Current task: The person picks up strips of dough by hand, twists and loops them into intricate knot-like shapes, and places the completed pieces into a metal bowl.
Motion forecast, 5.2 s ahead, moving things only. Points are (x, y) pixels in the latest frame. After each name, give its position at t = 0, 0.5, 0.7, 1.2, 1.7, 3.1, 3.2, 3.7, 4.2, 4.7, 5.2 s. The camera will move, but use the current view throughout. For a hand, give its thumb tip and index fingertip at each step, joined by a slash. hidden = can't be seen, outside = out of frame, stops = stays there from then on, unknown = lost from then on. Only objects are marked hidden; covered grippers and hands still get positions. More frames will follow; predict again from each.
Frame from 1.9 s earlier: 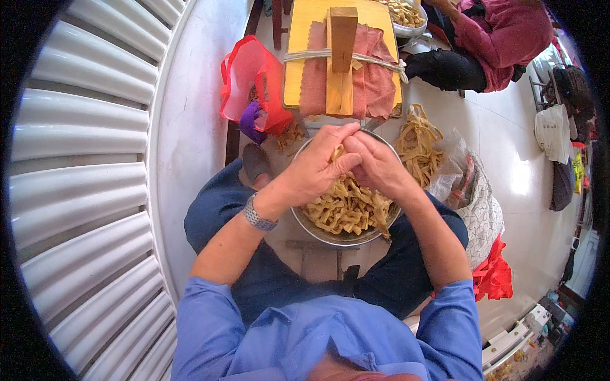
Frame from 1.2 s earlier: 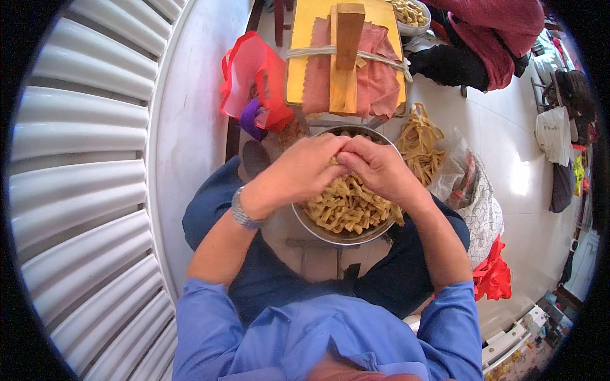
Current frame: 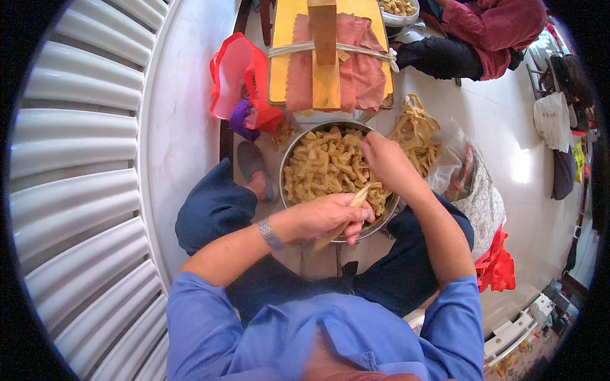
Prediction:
pale yellow dough strip: (357, 200) (317, 172) (311, 168) (349, 158) (345, 167) (338, 147) (333, 139) (343, 153) (339, 189) (350, 152) (338, 157)
left hand: (370, 211)/(371, 221) (329, 144)/(345, 153) (315, 129)/(334, 131) (364, 179)/(370, 186) (332, 171)/(337, 154) (332, 144)/(332, 150) (314, 133)/(316, 143) (342, 166)/(342, 152) (325, 197)/(319, 199) (345, 167)/(349, 158) (340, 151)/(347, 152)
right hand: (361, 143)/(369, 148) (353, 153)/(345, 135) (341, 186)/(319, 171) (346, 177)/(350, 173) (350, 155)/(347, 167) (346, 147)/(337, 151) (347, 147)/(345, 151) (344, 157)/(348, 158) (353, 195)/(363, 197) (364, 161)/(349, 153) (349, 158)/(347, 143)

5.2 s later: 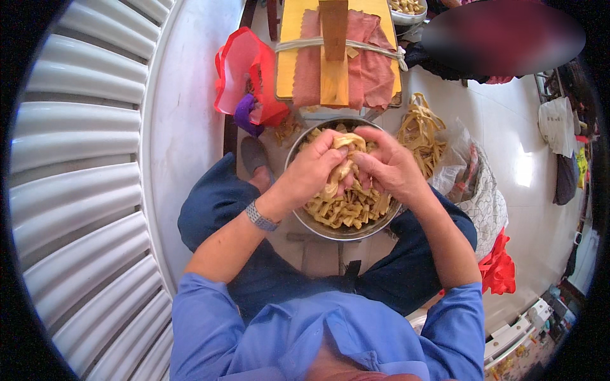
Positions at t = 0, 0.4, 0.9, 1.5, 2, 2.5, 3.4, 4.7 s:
pale yellow dough strip: (345, 154) (350, 146) (360, 151) (354, 184) (352, 179) (347, 151) (358, 89) (346, 94)
left hand: (347, 149)/(354, 150) (345, 158)/(347, 147) (346, 171)/(354, 152) (336, 198)/(342, 180) (349, 188)/(338, 190) (329, 152)/(330, 156) (321, 109)/(315, 107) (328, 101)/(322, 103)
right hand: (356, 156)/(354, 140) (356, 157)/(363, 139) (358, 153)/(363, 150) (370, 185)/(369, 186) (363, 188)/(359, 175) (360, 163)/(361, 147) (365, 100)/(371, 108) (363, 101)/(360, 92)

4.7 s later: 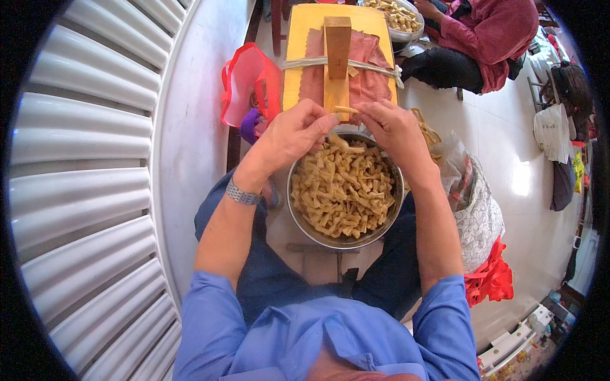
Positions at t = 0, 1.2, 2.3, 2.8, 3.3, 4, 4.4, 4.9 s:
pale yellow dough strip: (347, 110) (343, 126) hidden hidden hidden hidden hidden hidden
purple cloth: (251, 125) (251, 125) (252, 123) (252, 112) (249, 107) (272, 191) outside outside
left hand: (330, 117)/(324, 119) (325, 124)/(325, 122) (254, 133)/(248, 136) (257, 125)/(256, 129) (249, 112)/(248, 115) (191, 209)/(223, 175) outside outside
right hand: (363, 117)/(360, 109) (361, 133)/(359, 119) (385, 185)/(389, 172) (386, 186)/(393, 179) (383, 188)/(389, 180) (384, 180)/(389, 173) (386, 192)/(389, 184) (377, 237)/(377, 226)

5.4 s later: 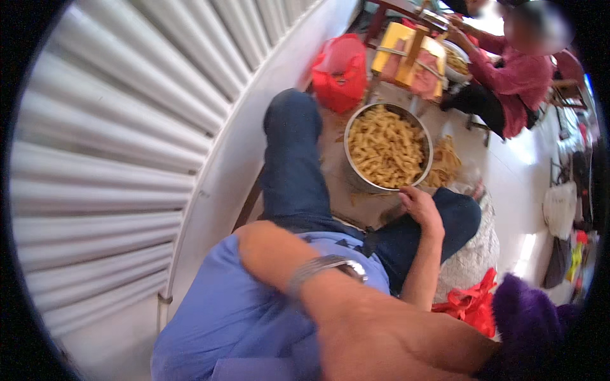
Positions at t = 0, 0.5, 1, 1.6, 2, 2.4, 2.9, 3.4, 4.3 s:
purple cloth: (529, 324) (335, 251) (274, 200) (370, 266) (423, 298) (284, 199) (296, 202) stops
pale yellow dough strip: hidden hidden hidden hidden hidden hidden hidden (438, 163) (472, 118)
left hand: (393, 378)/(451, 357) (334, 308)/(369, 252) (251, 173)/(273, 181) (459, 325)/(472, 322) (413, 280)/(422, 278) (249, 192)/(259, 186) (333, 157)/(324, 159) (403, 154)/(402, 156) (407, 137)/(412, 128)
right hand: (396, 194)/(397, 190) (387, 194)/(389, 192) (388, 197)/(392, 196) (398, 196)/(399, 191) (394, 196)/(395, 190) (395, 196)/(398, 191) (460, 171)/(458, 170) (434, 166)/(435, 174) (484, 113)/(472, 108)

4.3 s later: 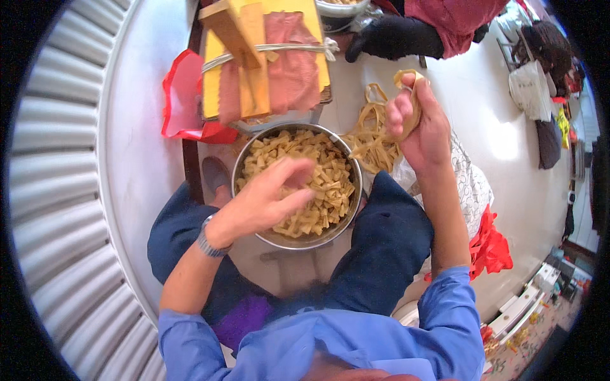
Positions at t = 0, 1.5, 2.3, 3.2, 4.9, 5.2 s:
pale yellow dough strip: (411, 100) (312, 197) (292, 180) (325, 152) (283, 150) (289, 172)
left hand: (310, 197)/(313, 168) (306, 227)/(306, 227) (295, 194)/(297, 205) (287, 187)/(289, 199) (289, 150)/(304, 153) (301, 178)/(311, 176)
right hand: (431, 82)/(405, 81) (346, 196)/(330, 152) (323, 172)/(304, 152) (387, 122)/(379, 110) (286, 209)/(267, 206) (293, 168)/(290, 159)

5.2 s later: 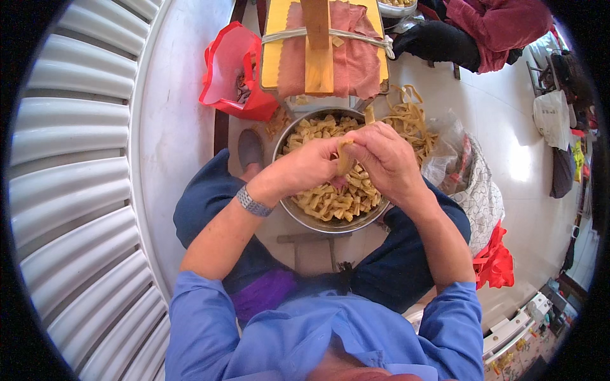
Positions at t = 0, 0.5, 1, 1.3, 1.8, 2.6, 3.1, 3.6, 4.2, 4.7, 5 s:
pale yellow dough strip: (344, 154) (337, 144) (338, 151) (333, 148) (337, 132) (323, 123) (330, 144) (321, 212) (325, 68) (336, 82) (380, 68)
left hand: (353, 162)/(361, 161) (323, 144)/(329, 133) (324, 144)/(328, 138) (330, 144)/(338, 147) (332, 145)/(338, 144) (295, 117)/(305, 117) (318, 146)/(329, 129) (315, 221)/(299, 221) (299, 72)/(305, 65) (303, 95)/(303, 97) (277, 66)/(266, 67)
right hand: (352, 150)/(350, 141) (345, 134)/(350, 137) (338, 135)/(341, 146) (340, 150)/(341, 153) (348, 128)/(340, 128) (345, 138)/(344, 131) (335, 143)/(335, 135) (333, 216)/(350, 215) (348, 78)/(348, 68) (352, 87)/(352, 80) (383, 74)/(385, 71)

